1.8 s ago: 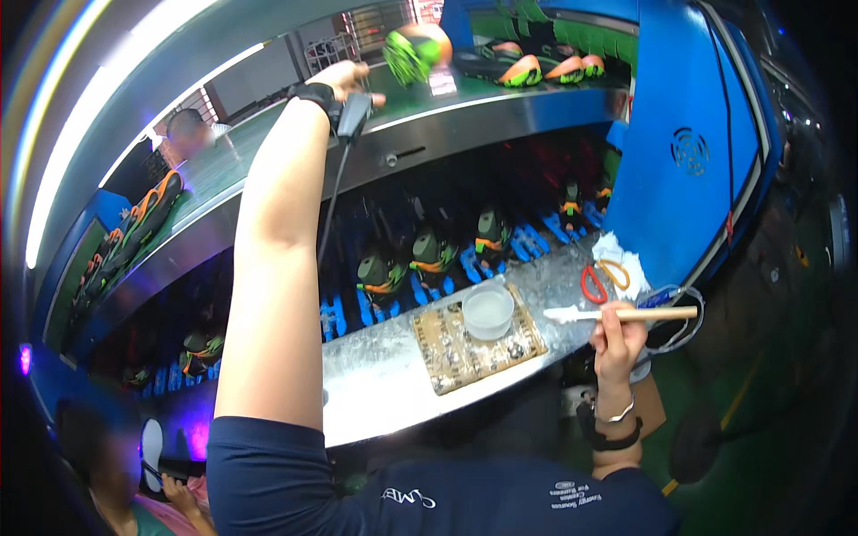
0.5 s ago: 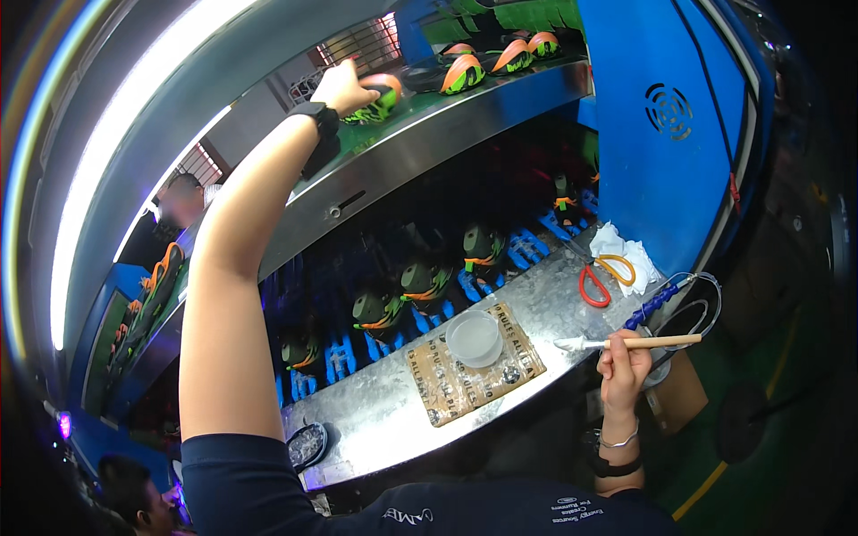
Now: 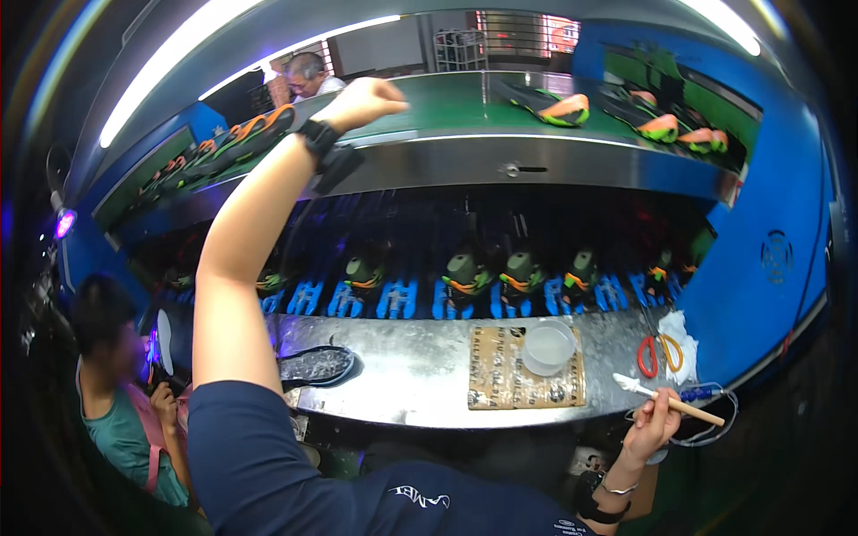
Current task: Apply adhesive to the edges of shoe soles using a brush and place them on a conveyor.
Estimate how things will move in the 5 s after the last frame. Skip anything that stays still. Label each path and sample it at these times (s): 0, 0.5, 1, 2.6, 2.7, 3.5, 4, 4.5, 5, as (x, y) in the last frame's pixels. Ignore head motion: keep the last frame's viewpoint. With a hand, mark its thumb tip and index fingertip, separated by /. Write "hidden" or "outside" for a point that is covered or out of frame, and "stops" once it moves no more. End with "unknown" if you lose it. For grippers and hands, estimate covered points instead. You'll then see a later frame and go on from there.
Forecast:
wooden-handled glue brush: (669, 401) (651, 380) (652, 388) (598, 332) (600, 333) (556, 378) (562, 366) (566, 350) (564, 353)
black, green and orange shoe sole: (257, 135) (261, 137) (235, 120) (394, 301) (392, 299) (414, 311) (415, 309) (434, 320) (446, 326)
left hand: (402, 111)/(396, 103) (261, 147)/(244, 151) (214, 93)/(190, 98) (383, 338)/(380, 284) (387, 341)/(385, 289) (425, 367)/(419, 310) (420, 356)/(419, 317) (427, 340)/(431, 287) (424, 318)/(435, 270)
right hand: (666, 394)/(661, 392) (648, 372)/(641, 370) (650, 381)/(645, 377) (577, 338)/(579, 337) (577, 338)/(577, 337) (516, 383)/(519, 377) (528, 371)/(531, 366) (531, 358)/(533, 351) (529, 360)/(532, 354)

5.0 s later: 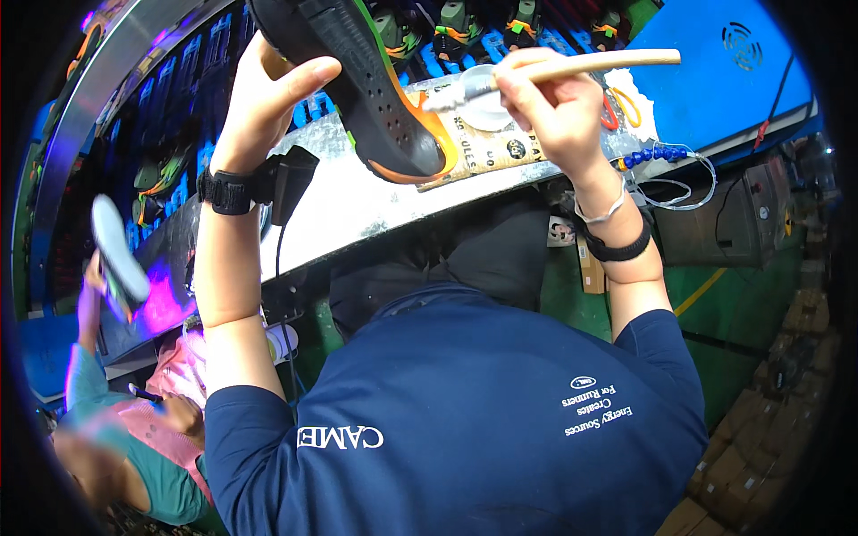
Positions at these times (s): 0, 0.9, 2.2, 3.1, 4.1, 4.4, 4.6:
wooden-handled glue brush: (550, 70) (563, 51) (583, 48) (647, 26) outside outside outside
black, green and orange shoe sole: (359, 78) (415, 93) (454, 102) hidden hidden hidden hidden
left hand: (323, 63)/(322, 10) (400, 73)/(389, 21) (450, 84)/(443, 55) unknown
right hand: (500, 86)/(501, 78) (501, 56)/(508, 51) (529, 49)/(528, 39) (641, 20)/(635, 15) outside outside outside

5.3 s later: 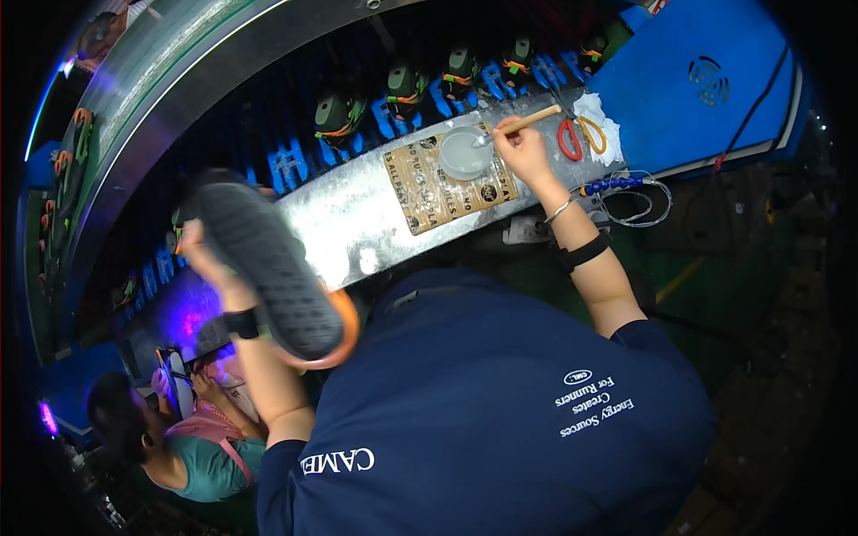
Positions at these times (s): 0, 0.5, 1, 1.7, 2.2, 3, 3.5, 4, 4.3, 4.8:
wooden-handled glue brush: (517, 125) (505, 127) (526, 84) (492, 95) (496, 83) (498, 76) (490, 68) (494, 79) (498, 53) (498, 25)
black, green and orange shoe sole: (272, 268) (301, 250) (229, 126) (228, 113) (231, 108) (283, 115) (312, 115) (329, 115) (348, 112) (365, 107)
left hand: (186, 235)/(220, 196) (257, 246)/(311, 198) (296, 167)/(266, 134) (318, 163)/(290, 120) (322, 156)/(291, 117) (305, 126)/(275, 71) (327, 119)/(296, 67) (339, 116)/(305, 66) (363, 120)/(324, 65) (384, 122)/(339, 65)
right hand: (496, 133)/(499, 132) (486, 136)/(490, 134) (504, 87)/(500, 86) (442, 118)/(441, 114) (459, 96)/(458, 93) (444, 104)/(447, 100) (429, 91)/(435, 87) (424, 98)/(430, 93) (424, 70)/(434, 67) (422, 37)/(427, 27)

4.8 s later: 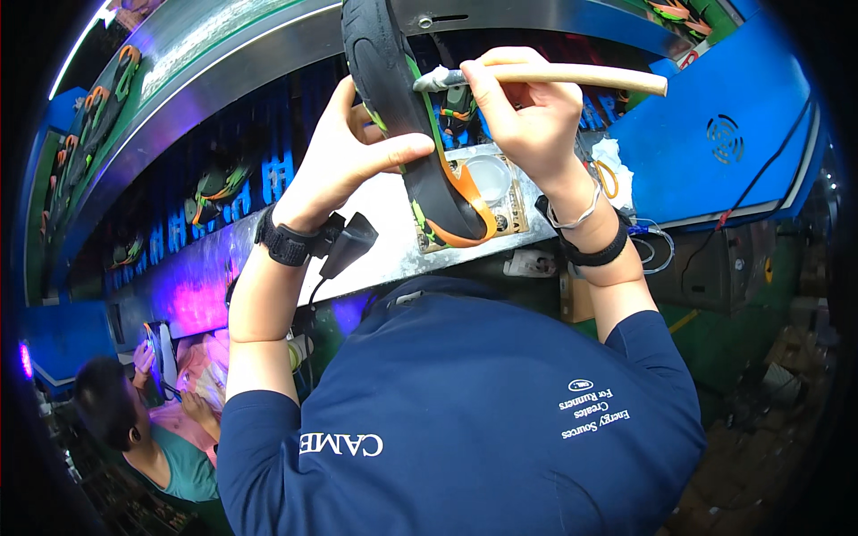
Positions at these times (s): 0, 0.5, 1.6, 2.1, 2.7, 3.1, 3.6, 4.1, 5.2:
wooden-handled glue brush: (540, 74) (545, 66) (676, 196) (681, 211) (650, 178) (619, 183) (588, 169) (528, 152) (544, 129)
black, green and orange shoe sole: (413, 127) (414, 121) outside outside outside outside outside hidden hidden
black, green and orange shoe sole: hidden hidden (114, 86) (114, 86) (114, 86) (161, 54) (113, 70) (306, 236) (337, 240)
left hand: (426, 145)/(391, 82) (430, 155)/(401, 93) outside outside outside (116, 101)/(114, 94) (109, 77)/(116, 75) (266, 216)/(314, 168) (309, 182)/(356, 175)
right hand: (472, 73)/(478, 65) (470, 63)/(479, 54) (665, 181)/(661, 180) (671, 196)/(666, 197) (643, 166)/(638, 164) (606, 159)/(599, 158) (570, 156)/(569, 157) (508, 159)/(512, 158) (514, 133)/(512, 131)

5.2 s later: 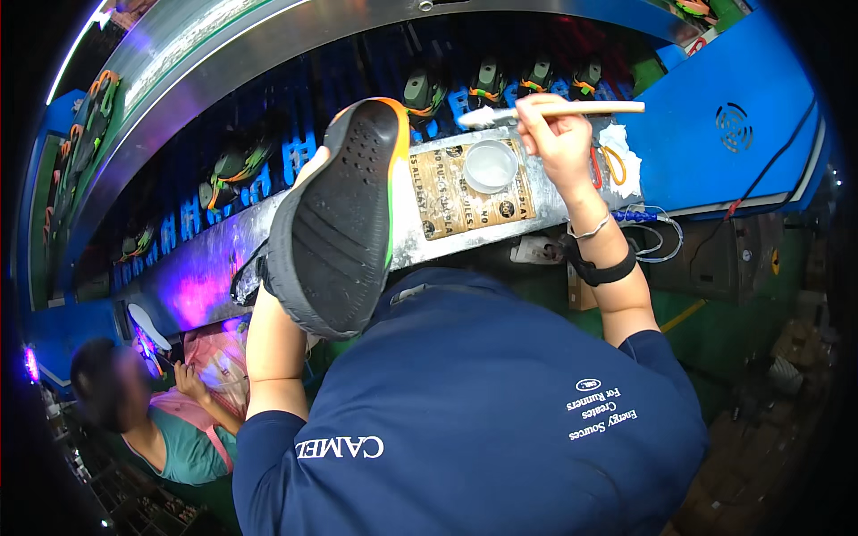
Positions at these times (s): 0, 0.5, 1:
wooden-handled glue brush: (550, 110) (508, 94) (515, 96)
black, green and orange shoe sole: (341, 217) (347, 240) (343, 236)
left hand: (313, 160)/(360, 153) (328, 150)/(373, 148) (338, 137)/(378, 138)
right hand: (519, 113)/(517, 112) (462, 104)/(461, 94) (475, 102)/(473, 95)

